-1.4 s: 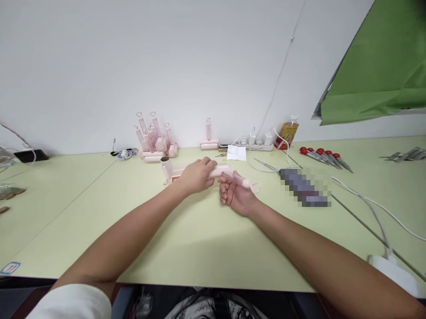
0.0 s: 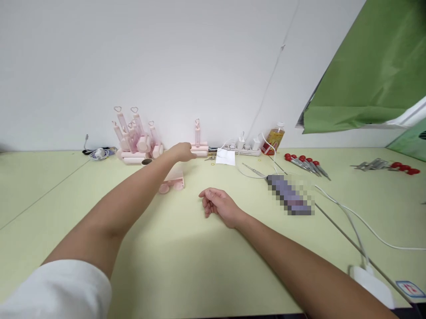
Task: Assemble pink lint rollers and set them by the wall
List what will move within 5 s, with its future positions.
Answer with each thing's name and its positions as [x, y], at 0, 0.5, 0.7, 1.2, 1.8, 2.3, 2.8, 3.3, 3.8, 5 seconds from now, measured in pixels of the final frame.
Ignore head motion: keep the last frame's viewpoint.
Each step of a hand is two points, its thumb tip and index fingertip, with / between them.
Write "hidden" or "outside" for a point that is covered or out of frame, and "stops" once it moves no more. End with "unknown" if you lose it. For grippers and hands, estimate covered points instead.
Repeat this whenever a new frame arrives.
clear tube handle: hidden hidden [145, 175] [149, 177] [173, 187] [201, 198] [204, 200] [211, 207] [213, 210] [216, 190]
pink heart-loop handle cap: hidden hidden hidden hidden hidden [178, 202] [187, 204] [188, 213] [192, 216] hidden
left hand: [196, 158]/[190, 149] [147, 173]/[142, 168] [154, 172]/[143, 167] [154, 173]/[148, 175] [205, 222]/[202, 214] [182, 179]/[178, 191] [191, 188]/[189, 205] [203, 218]/[194, 221] [211, 228]/[206, 233] [144, 171]/[144, 165]
right hand: [204, 191]/[200, 198] [201, 197]/[199, 201] [201, 198]/[200, 202] [202, 198]/[200, 202] [195, 212]/[192, 203] [212, 191]/[206, 191] [213, 190]/[208, 190] [206, 202]/[200, 204] [201, 209]/[196, 212] [217, 195]/[219, 197]

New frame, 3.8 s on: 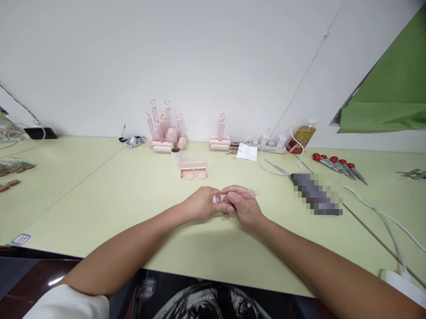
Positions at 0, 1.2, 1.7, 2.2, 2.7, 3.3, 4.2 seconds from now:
clear tube handle: [237, 196] [236, 182] stops
pink heart-loop handle cap: [216, 199] hidden hidden hidden hidden [253, 200] [253, 200]
white adhesive roll: [177, 157] [170, 157] [227, 185] [227, 184] [222, 192] [222, 192] [219, 197]
round pink end plug: [202, 175] [202, 175] [200, 176] [199, 178] [201, 186] [210, 182] [205, 190]
left hand: [235, 211]/[228, 215] [171, 158]/[171, 153] [221, 182]/[218, 180] [204, 190]/[200, 184] [202, 190]/[196, 188] [212, 181]/[205, 186] [206, 187]/[205, 188]
right hand: [227, 193]/[220, 197] [237, 187]/[239, 189] [223, 193]/[223, 173] [223, 192]/[223, 177] [219, 199]/[216, 183] [218, 199]/[215, 183] [218, 204]/[212, 189]

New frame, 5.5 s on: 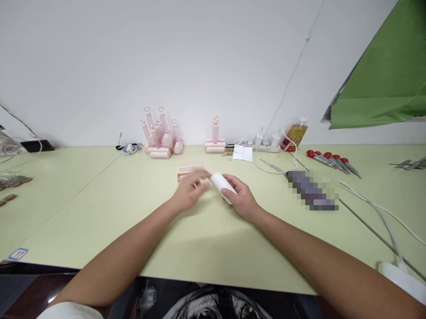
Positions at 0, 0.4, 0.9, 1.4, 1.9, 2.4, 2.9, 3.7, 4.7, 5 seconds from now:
white adhesive roll: [224, 187] [224, 189] [223, 188] [224, 189] [224, 191] [224, 190] [222, 194] [219, 188] [214, 193] [219, 186]
round pink end plug: hidden hidden [187, 182] [201, 200] [201, 195] [201, 193] [205, 191] [203, 191] [199, 189] [205, 180]
left hand: [206, 181]/[204, 168] [190, 182]/[194, 179] [191, 190]/[191, 185] [203, 202]/[200, 200] [204, 199]/[201, 198] [202, 197]/[198, 195] [209, 190]/[206, 194] [206, 180]/[207, 190] [191, 168]/[209, 175] [183, 167]/[188, 162]
right hand: [222, 190]/[220, 178] [221, 190]/[219, 178] [223, 187]/[221, 177] [223, 191]/[225, 170] [223, 191]/[225, 170] [223, 189]/[227, 171] [224, 189]/[230, 179] [225, 190]/[228, 182] [216, 203]/[212, 188] [219, 194]/[218, 181]

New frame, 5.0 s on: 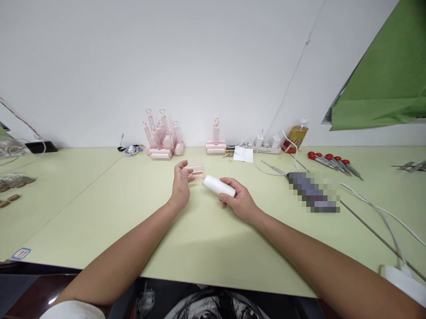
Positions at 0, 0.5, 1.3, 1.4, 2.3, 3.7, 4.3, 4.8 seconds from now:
white adhesive roll: [220, 187] [218, 199] [215, 201] [215, 201] [218, 195] [223, 207] [233, 192] [229, 192]
round pink end plug: [206, 181] [205, 186] [204, 194] [204, 194] [205, 189] hidden hidden hidden
pink roller frame: [192, 175] [192, 175] [191, 175] [192, 177] [193, 189] [213, 214] [226, 188] [220, 191]
left hand: [184, 168]/[189, 163] [210, 187]/[211, 185] [185, 180]/[185, 176] [185, 180]/[185, 176] [193, 171]/[190, 176] [214, 187]/[217, 179] [236, 215]/[227, 206] [230, 210]/[220, 209]
right hand: [219, 195]/[219, 182] [217, 210]/[213, 180] [216, 214]/[208, 190] [216, 214]/[208, 190] [218, 204]/[216, 190] [216, 204]/[212, 184] [229, 181]/[230, 180] [230, 180]/[229, 183]

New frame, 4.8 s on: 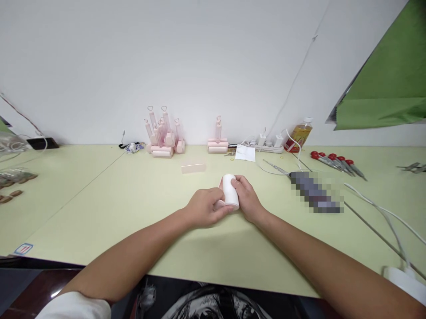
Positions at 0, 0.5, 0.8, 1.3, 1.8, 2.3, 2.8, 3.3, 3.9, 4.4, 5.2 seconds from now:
white adhesive roll: [230, 191] [228, 192] [227, 190] [226, 190] [224, 190] [226, 187] [227, 186] [226, 186] [225, 185] [224, 179] [205, 179]
pink roller frame: [222, 190] [224, 200] [224, 199] [223, 199] [222, 199] [224, 197] [224, 195] [225, 195] [225, 195] [226, 188] [213, 180]
left hand: [232, 209]/[221, 208] [219, 189]/[213, 192] [218, 187]/[211, 184] [218, 184]/[211, 183] [217, 185]/[209, 184] [219, 181]/[206, 180] [215, 181]/[213, 182] [223, 192]/[217, 177] [219, 187]/[216, 177] [221, 187]/[216, 187] [213, 189]/[207, 174]

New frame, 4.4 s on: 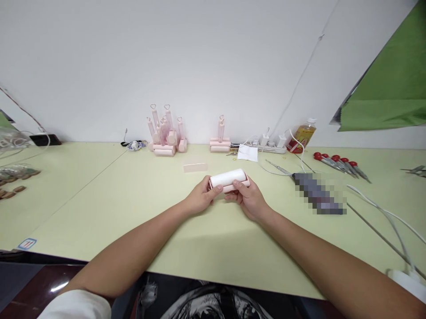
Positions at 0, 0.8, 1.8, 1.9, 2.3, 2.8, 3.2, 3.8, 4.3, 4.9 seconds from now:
clear tube handle: hidden [237, 185] [223, 189] [223, 190] [229, 189] [226, 204] stops
pink heart-loop handle cap: hidden hidden hidden hidden [235, 210] [245, 219] hidden hidden hidden hidden
white adhesive roll: [227, 178] [208, 178] [199, 180] [199, 180] [199, 180] [200, 183] [203, 186] [204, 188] [211, 187] [205, 193]
pink roller frame: [229, 187] [216, 180] [205, 184] [206, 184] [205, 184] [207, 187] [209, 192] [209, 193] [215, 195] [212, 197]
left hand: [223, 186]/[218, 186] [215, 188]/[209, 173] [206, 181]/[207, 170] [206, 181]/[207, 171] [206, 180]/[207, 170] [208, 183]/[208, 173] [209, 187]/[211, 178] [212, 189]/[213, 181] [217, 190]/[215, 183] [201, 164]/[197, 157]
right hand: [233, 180]/[232, 178] [234, 185]/[231, 175] [226, 197]/[221, 188] [224, 197]/[220, 188] [230, 184]/[228, 179] [220, 197]/[216, 199] [220, 198]/[216, 201] [220, 201]/[219, 207] [221, 200]/[219, 206] [219, 201]/[222, 209]

